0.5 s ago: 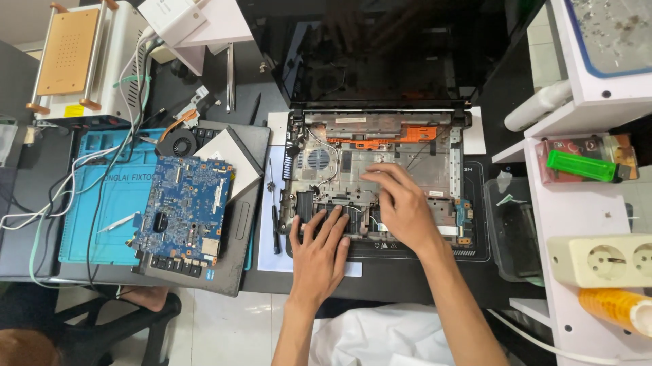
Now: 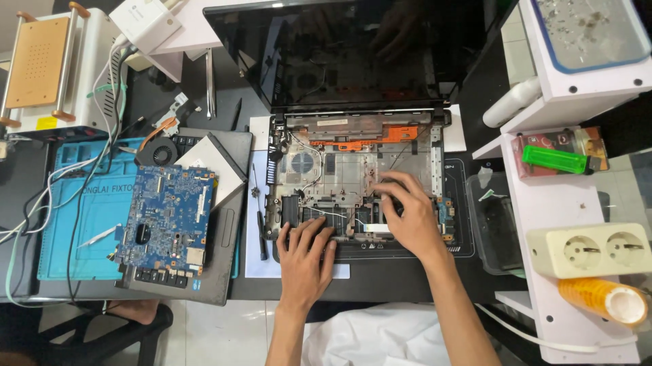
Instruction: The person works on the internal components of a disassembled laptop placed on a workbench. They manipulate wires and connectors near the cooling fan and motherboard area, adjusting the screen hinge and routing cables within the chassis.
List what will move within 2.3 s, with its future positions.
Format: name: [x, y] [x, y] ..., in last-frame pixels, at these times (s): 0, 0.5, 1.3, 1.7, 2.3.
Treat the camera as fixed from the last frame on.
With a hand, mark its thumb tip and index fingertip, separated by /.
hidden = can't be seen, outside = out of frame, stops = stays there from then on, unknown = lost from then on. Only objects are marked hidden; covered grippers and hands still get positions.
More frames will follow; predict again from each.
thin black laptop cable: [392, 165] [403, 156] [424, 145] stops
left hand: [333, 243]/[330, 228] [338, 242]/[339, 238] [406, 272]/[401, 263] [330, 184]/[319, 167] [326, 182]/[321, 168]
right hand: [385, 198]/[376, 190] [393, 179]/[412, 142] [421, 159]/[427, 142] [421, 160]/[421, 150] [421, 160]/[422, 150]

